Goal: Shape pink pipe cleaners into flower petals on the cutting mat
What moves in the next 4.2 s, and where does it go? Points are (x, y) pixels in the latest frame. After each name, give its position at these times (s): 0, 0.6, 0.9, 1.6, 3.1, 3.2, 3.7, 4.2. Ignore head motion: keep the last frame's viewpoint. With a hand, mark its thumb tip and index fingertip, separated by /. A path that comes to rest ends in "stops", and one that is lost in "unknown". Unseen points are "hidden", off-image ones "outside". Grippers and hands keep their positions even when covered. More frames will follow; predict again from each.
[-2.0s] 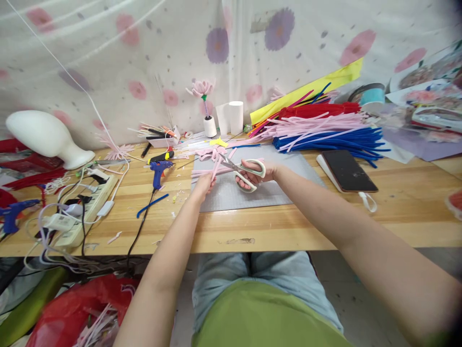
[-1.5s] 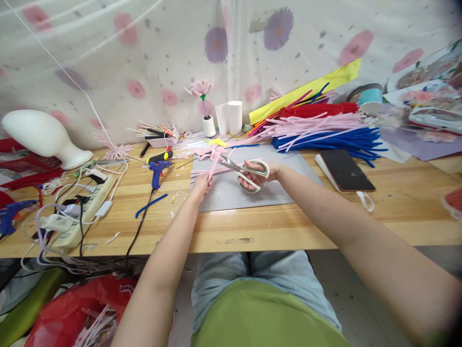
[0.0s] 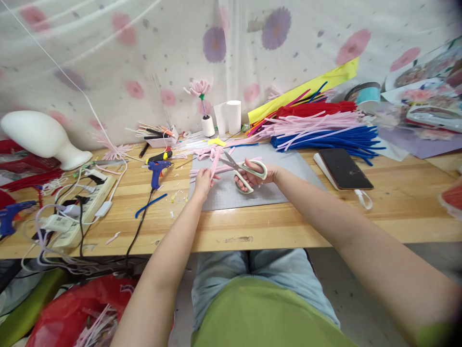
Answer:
white-handled scissors: (243, 172) (244, 170) (240, 167) (238, 163) (242, 169) (242, 169) (241, 171) (241, 167)
pink pipe cleaner: (215, 164) (221, 167) (225, 167) (223, 166) (227, 165) (228, 166) (228, 168) (226, 169)
left hand: (210, 170)/(211, 172) (218, 173)/(219, 176) (221, 178)/(220, 181) (218, 175)/(216, 180) (227, 169)/(228, 171) (227, 169)/(228, 171) (224, 171)/(226, 173) (219, 171)/(220, 174)
right hand: (244, 157)/(238, 180) (245, 155)/(239, 178) (247, 151)/(233, 173) (248, 149)/(232, 171) (247, 153)/(233, 177) (249, 154)/(234, 177) (238, 161)/(233, 179) (235, 164)/(236, 179)

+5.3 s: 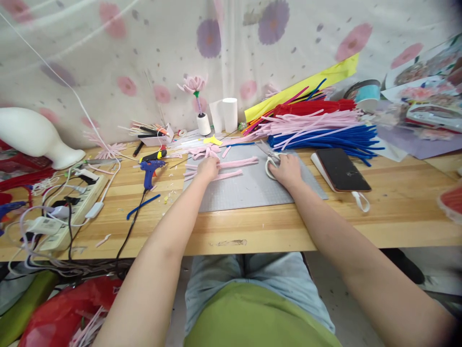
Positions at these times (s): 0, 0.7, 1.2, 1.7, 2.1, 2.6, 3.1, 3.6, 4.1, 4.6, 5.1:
white-handled scissors: (273, 160) (272, 162) (279, 168) stops
pink pipe cleaner: hidden hidden (222, 150) (233, 144) (232, 143) (220, 153) (174, 158) (179, 159) stops
pink pipe cleaner: hidden hidden hidden hidden hidden hidden (238, 143) (239, 143) (238, 148) (235, 155) (236, 163)
left hand: (219, 168)/(219, 165) (210, 160)/(211, 160) (220, 158)/(221, 155) (219, 163)/(224, 169) (234, 170)/(240, 172) (208, 168)/(211, 169) (175, 165)/(178, 168) (223, 164)/(227, 166) (241, 169)/(245, 173) (244, 171)/(245, 176) (236, 181)/(238, 183)
right hand: (269, 164)/(276, 160) (276, 162)/(277, 159) (229, 158)/(228, 153) (240, 142)/(240, 147) (240, 134)/(237, 143) (234, 145)/(234, 153) (253, 140)/(254, 147) (245, 137)/(245, 146) (239, 135)/(239, 144) (235, 138)/(236, 146) (241, 147)/(242, 149)

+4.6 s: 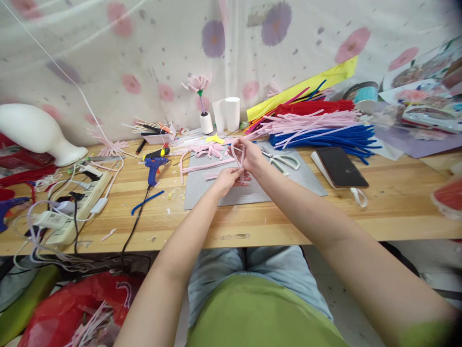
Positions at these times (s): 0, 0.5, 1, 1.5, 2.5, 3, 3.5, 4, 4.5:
white-handled scissors: (280, 161) (280, 161) (280, 161) (275, 160) (236, 154) (238, 157) (265, 146) (268, 155) (278, 161)
pink pipe cleaner: (238, 152) (238, 161) (223, 161) (219, 159) (222, 167) (221, 164) (222, 164) (226, 174) (226, 174)
left hand: (247, 168)/(248, 173) (238, 178)/(240, 180) (221, 180)/(221, 183) (208, 174)/(209, 181) (218, 179)/(219, 184) (215, 178)/(218, 182) (207, 174)/(209, 175) (207, 166)/(207, 166) (209, 155)/(210, 155)
right hand: (238, 136)/(239, 143) (243, 145)/(245, 146) (254, 153)/(254, 149) (275, 167)/(281, 164) (239, 147)/(227, 164) (240, 150)/(232, 164) (257, 148)/(259, 149) (264, 161)/(269, 161) (260, 151)/(259, 139)

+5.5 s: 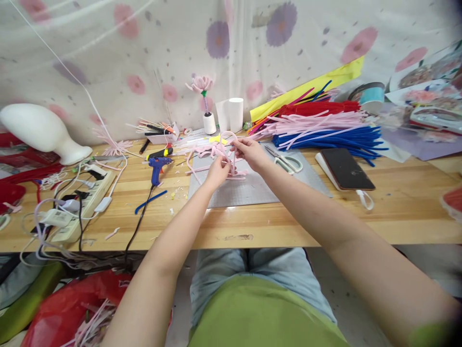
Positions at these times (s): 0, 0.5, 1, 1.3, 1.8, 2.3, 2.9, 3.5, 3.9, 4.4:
white-handled scissors: (284, 162) (284, 162) (284, 162) (284, 162) (284, 162) (284, 162) (279, 160) (250, 164) (241, 160) (244, 158)
pink pipe cleaner: (227, 138) (229, 143) (229, 148) (235, 165) (234, 167) (234, 166) (214, 164) (215, 164) (221, 164) (224, 160)
left hand: (231, 164)/(230, 162) (232, 167)/(235, 160) (235, 172)/(235, 162) (234, 182)/(238, 177) (230, 188)/(236, 181) (228, 186)/(230, 186) (203, 179)/(205, 177) (207, 176)/(207, 175) (211, 177)/(211, 178) (212, 175)/(215, 176)
right hand: (231, 140)/(232, 145) (230, 145)/(233, 151) (230, 148)/(233, 153) (241, 145)/(242, 149) (236, 148)/(241, 153) (241, 144)/(242, 150) (277, 169)/(279, 167) (250, 147)/(238, 170) (246, 147)/(229, 163) (247, 145)/(238, 161)

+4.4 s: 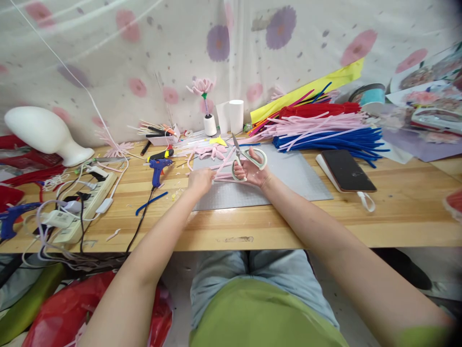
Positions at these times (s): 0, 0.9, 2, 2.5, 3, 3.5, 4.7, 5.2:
white-handled scissors: (244, 160) (280, 156) (278, 159) (288, 161) stops
pink pipe cleaner: (224, 162) (243, 172) (236, 172) hidden hidden hidden hidden hidden
pink pipe cleaner: hidden hidden hidden hidden (232, 144) (231, 136) (234, 168) (235, 164)
left hand: (212, 177)/(215, 177) (231, 181)/(234, 170) (209, 156)/(211, 154) (212, 159)/(215, 157) (214, 157)/(216, 155) (234, 166)/(235, 168) (229, 189)/(229, 190) (227, 184)/(227, 186)
right hand: (247, 147)/(238, 163) (272, 159)/(279, 157) (272, 163)/(284, 158) (272, 159)/(281, 148) (249, 138)/(248, 141) (236, 135)/(238, 141) (241, 152)/(243, 153) (243, 150)/(247, 149)

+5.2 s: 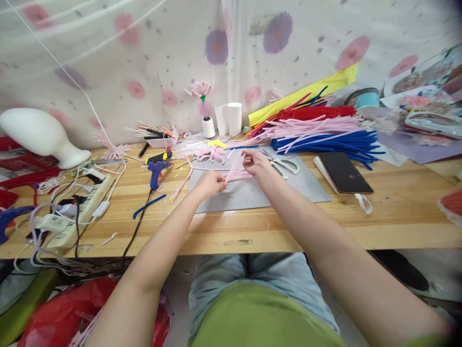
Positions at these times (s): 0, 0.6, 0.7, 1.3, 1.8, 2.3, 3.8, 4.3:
white-handled scissors: (282, 163) (275, 163) (274, 163) (257, 150) (236, 164) (237, 161) (291, 161) (291, 161)
pink pipe cleaner: (234, 166) (215, 165) (214, 167) (211, 166) (216, 167) (221, 166) (233, 173) (233, 173)
left hand: (226, 186)/(226, 188) (209, 180)/(210, 181) (208, 180)/(209, 182) (204, 180)/(205, 183) (208, 180)/(210, 183) (210, 182)/(211, 185) (208, 149)/(210, 148) (209, 165)/(210, 167)
right hand: (241, 152)/(245, 151) (274, 170)/(282, 159) (273, 170)/(281, 161) (257, 135)/(249, 152) (240, 149)/(224, 167) (245, 146)/(230, 163) (248, 158)/(245, 140) (247, 151)/(245, 153)

